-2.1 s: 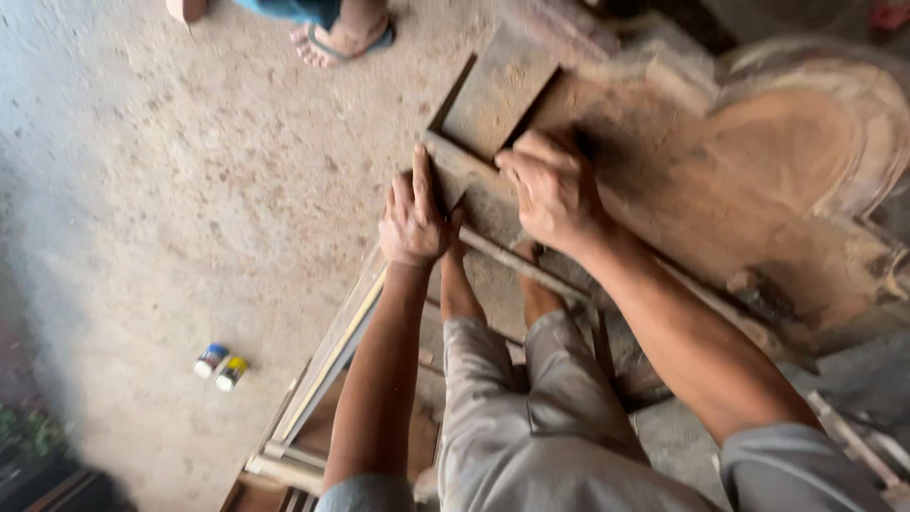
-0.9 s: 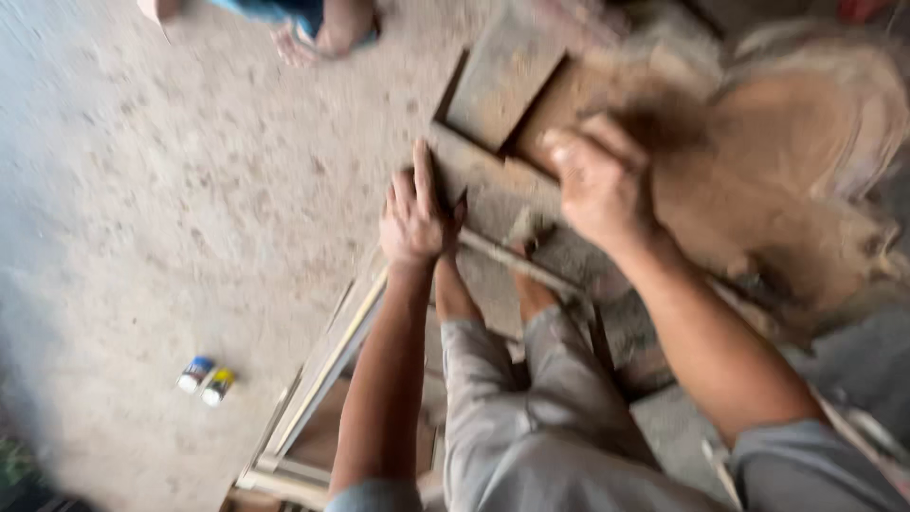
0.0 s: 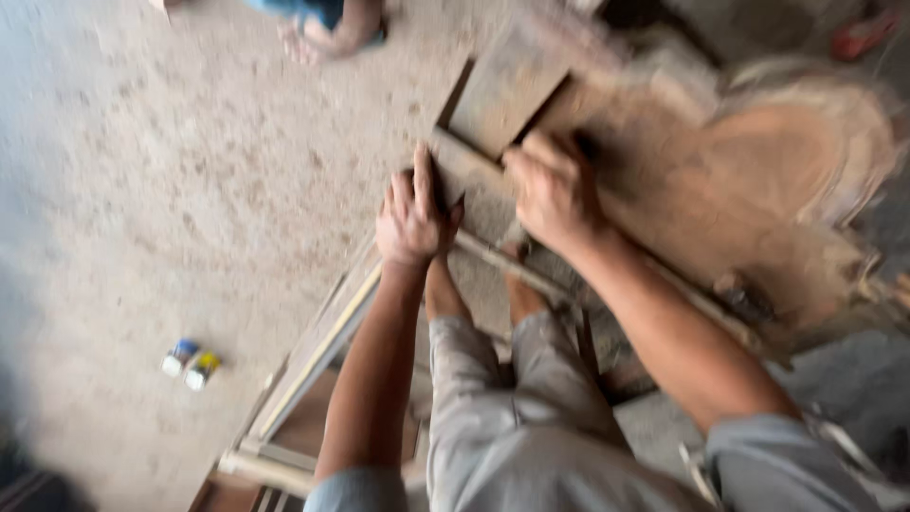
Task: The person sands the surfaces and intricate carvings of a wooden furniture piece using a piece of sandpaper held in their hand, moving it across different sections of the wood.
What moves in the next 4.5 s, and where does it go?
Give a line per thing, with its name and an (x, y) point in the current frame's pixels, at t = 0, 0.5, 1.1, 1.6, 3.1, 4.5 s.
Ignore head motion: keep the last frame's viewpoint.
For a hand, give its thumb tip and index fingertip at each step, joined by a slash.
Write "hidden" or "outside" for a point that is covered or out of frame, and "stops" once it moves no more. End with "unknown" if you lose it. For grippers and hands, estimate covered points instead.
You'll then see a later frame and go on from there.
small reddish piece of sandpaper: (509, 158) (506, 180) (505, 192) (504, 174) (512, 164) (503, 177)
right hand: (530, 169)/(516, 170) (518, 184)/(502, 173) (514, 187)/(507, 161) (519, 176)/(506, 165) (521, 167)/(513, 174) (516, 177)/(509, 166)

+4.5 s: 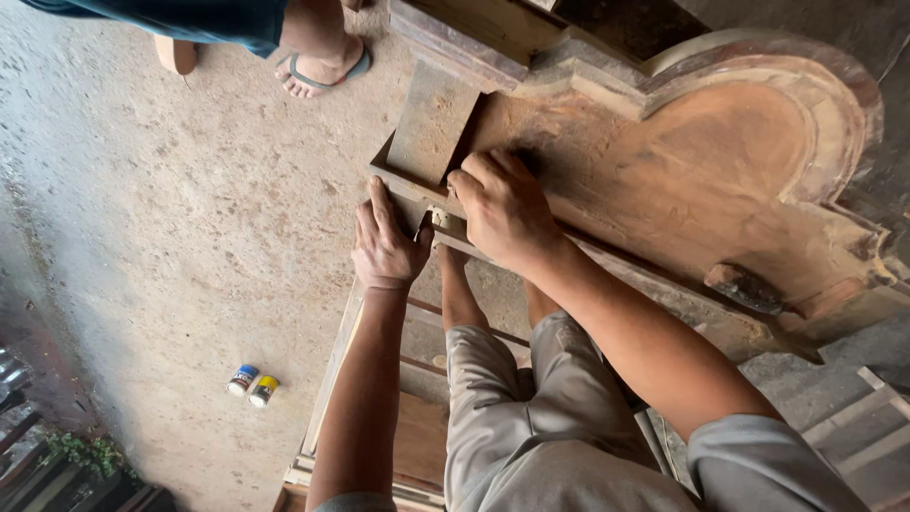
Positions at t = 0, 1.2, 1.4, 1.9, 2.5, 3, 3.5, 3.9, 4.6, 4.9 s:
small reddish piece of sandpaper: (454, 188) (554, 223) (522, 211) (574, 249) (510, 217) (658, 388) outside outside outside outside
left hand: (428, 220)/(368, 177) (428, 220)/(367, 173) (427, 220)/(368, 174) (426, 220)/(371, 185) (432, 220)/(377, 177) (427, 248)/(381, 175) (518, 413)/(531, 366) outside outside outside
right hand: (467, 186)/(458, 176) (556, 221)/(538, 211) (534, 218)/(519, 208) (582, 244)/(575, 235) (521, 208)/(518, 219) (641, 404)/(646, 389) outside outside outside outside

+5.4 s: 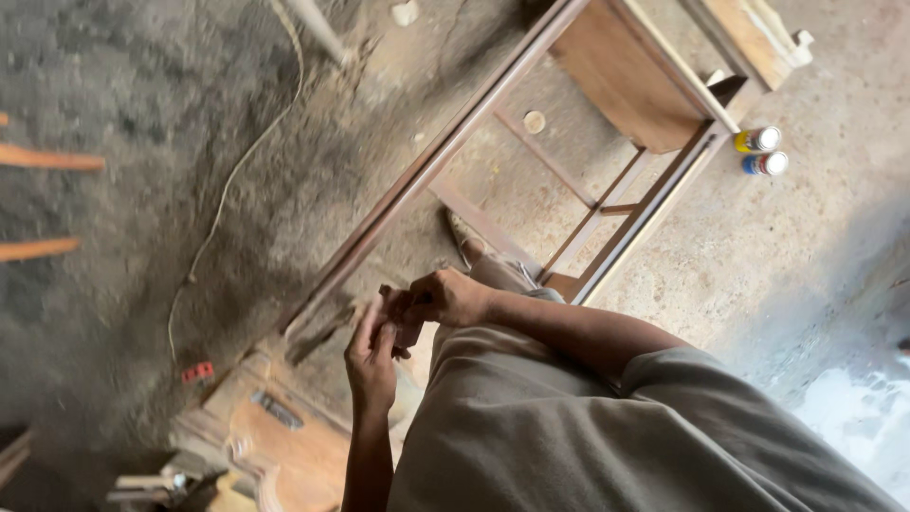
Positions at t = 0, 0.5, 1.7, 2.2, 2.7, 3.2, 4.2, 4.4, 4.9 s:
small reddish piece of sandpaper: (398, 313) (406, 232) (384, 162) (403, 141) (473, 67) hidden hidden hidden hidden
wooden cabinet frame with carved arched top: (483, 235) (483, 235) (483, 235) (483, 235) (483, 235) (504, 244) (506, 234) (507, 240) (504, 244)
left hand: (391, 326)/(381, 297) (410, 251)/(407, 234) (410, 174)/(400, 160) (442, 151)/(410, 129) (496, 80)/(470, 78) (483, 70)/(466, 96) (495, 87)/(474, 107) (497, 86)/(476, 108) (491, 95)/(467, 108)
right hand: (412, 317)/(409, 308) (486, 219)/(486, 209) (582, 308)/(583, 312) (660, 246)/(651, 252) (670, 222)/(674, 234) (669, 230)/(643, 229) (687, 210)/(661, 218) (683, 210)/(650, 220) (674, 225)/(645, 230)

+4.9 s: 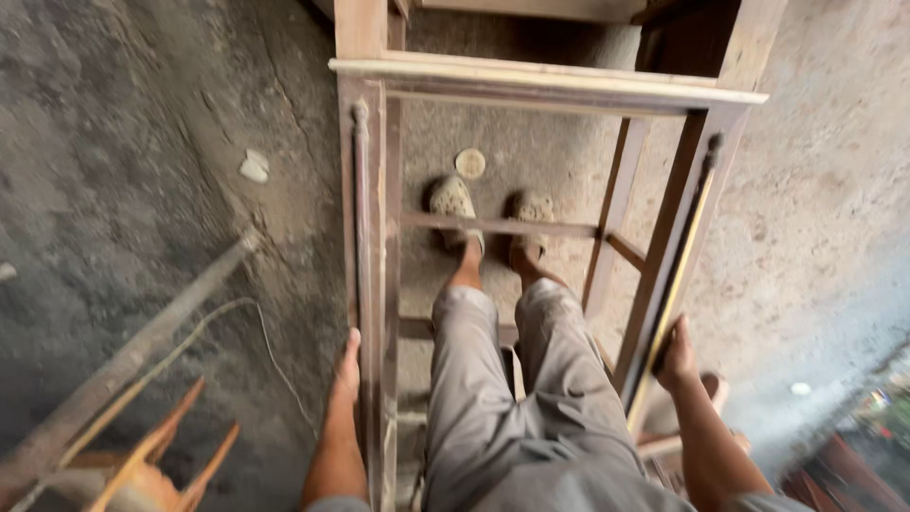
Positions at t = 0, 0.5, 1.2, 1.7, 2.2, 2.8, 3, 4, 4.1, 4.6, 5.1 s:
wooden cabinet frame with carved arched top: (505, 330) (513, 340) (485, 321) (514, 245) (561, 166) (559, 90) (558, 67) (549, 82) (552, 94) (564, 99) (569, 87)
left hand: (355, 329)/(354, 314) (334, 375)/(352, 372) (232, 402)/(266, 397) (203, 226)/(298, 261) outside/(268, 51) outside outside outside outside/(382, 14) outside/(374, 4) outside/(379, 14)
right hand: (686, 307)/(652, 303) (737, 347)/(679, 340) (794, 391)/(719, 366) outside/(836, 249) outside outside outside outside outside outside outside

